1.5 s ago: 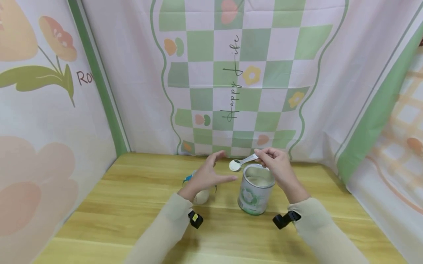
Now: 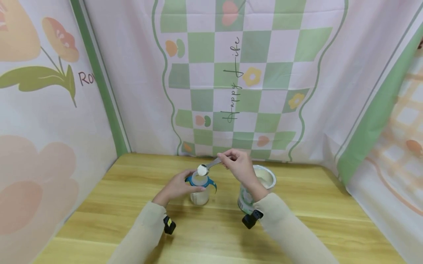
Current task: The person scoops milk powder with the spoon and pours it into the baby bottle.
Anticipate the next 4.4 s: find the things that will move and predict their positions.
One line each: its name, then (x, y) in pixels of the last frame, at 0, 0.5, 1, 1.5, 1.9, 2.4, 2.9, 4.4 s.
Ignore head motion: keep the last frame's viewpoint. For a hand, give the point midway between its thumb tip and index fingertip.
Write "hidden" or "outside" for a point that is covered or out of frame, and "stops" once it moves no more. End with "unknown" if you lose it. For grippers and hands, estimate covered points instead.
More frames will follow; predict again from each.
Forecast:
small metal spoon: (209, 166) (205, 170) (203, 174) (204, 176) (204, 177) (205, 178) (205, 178) (213, 168)
right hand: (227, 156) (222, 162) (215, 171) (215, 178) (218, 183) (218, 185) (219, 183) (232, 163)

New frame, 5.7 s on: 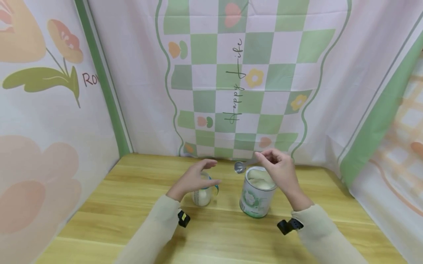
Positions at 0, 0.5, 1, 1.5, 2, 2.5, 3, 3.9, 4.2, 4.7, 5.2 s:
small metal spoon: (247, 164) (262, 166) (268, 173) (265, 179) (265, 181) (263, 182) (258, 180) (261, 181) (262, 179) (264, 177) (265, 175)
left hand: (228, 172) (239, 170) (254, 176) (261, 177) (265, 178) (266, 177) (267, 178) (270, 181) stops
right hand: (266, 157) (281, 159) (284, 166) (278, 171) (275, 177) (272, 179) (269, 183) (272, 176) (276, 172) (282, 169) (285, 167)

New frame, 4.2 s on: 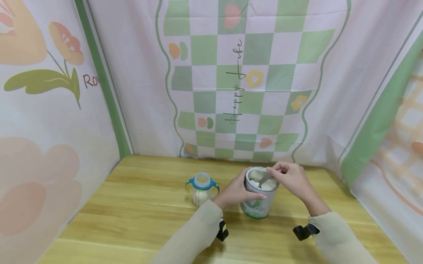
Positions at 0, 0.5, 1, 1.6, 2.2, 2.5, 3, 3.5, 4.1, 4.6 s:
small metal spoon: (263, 180) (264, 177) (266, 175) (270, 178) (269, 176) (269, 174) (268, 171) (260, 168) (248, 164) (234, 164)
left hand: (270, 181) (271, 181) (271, 182) (271, 181) (270, 181) (271, 180) (265, 177) (257, 172) (243, 167) (227, 165)
right hand: (277, 172) (282, 169) (286, 167) (292, 170) (291, 168) (291, 165) (290, 163) (282, 160) (270, 156) (256, 155)

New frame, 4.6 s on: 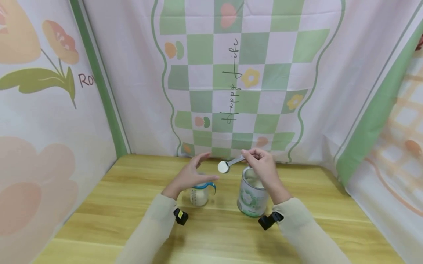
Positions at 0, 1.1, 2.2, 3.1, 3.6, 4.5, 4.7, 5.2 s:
small metal spoon: (231, 163) (210, 166) (203, 173) (203, 178) (204, 179) (205, 175) (207, 174) (212, 170)
left hand: (223, 164) (212, 179) stops
right hand: (252, 154) (229, 155) (218, 167) (217, 185) (218, 184) (220, 178) (222, 174) (230, 167)

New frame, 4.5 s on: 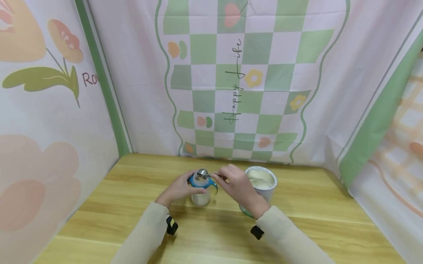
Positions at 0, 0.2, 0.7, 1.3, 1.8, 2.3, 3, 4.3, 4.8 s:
small metal spoon: (208, 175) (209, 174) (214, 170) (225, 167) (232, 165) (247, 162) (262, 167) (263, 183) (263, 183)
left hand: (213, 180) (213, 180) (213, 180) (214, 181) (218, 176) (228, 170) (248, 173) (269, 181) (269, 182)
right hand: (222, 178) (224, 174) (232, 167) (244, 161) (251, 158) (268, 153) (281, 157) (273, 173) (275, 174)

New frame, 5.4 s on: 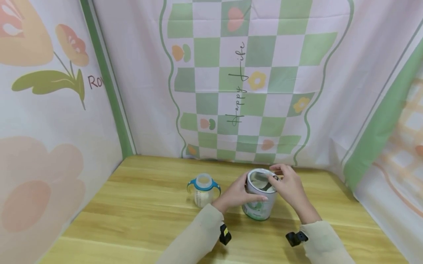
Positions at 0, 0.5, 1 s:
left hand: (272, 185) (274, 184) (261, 177)

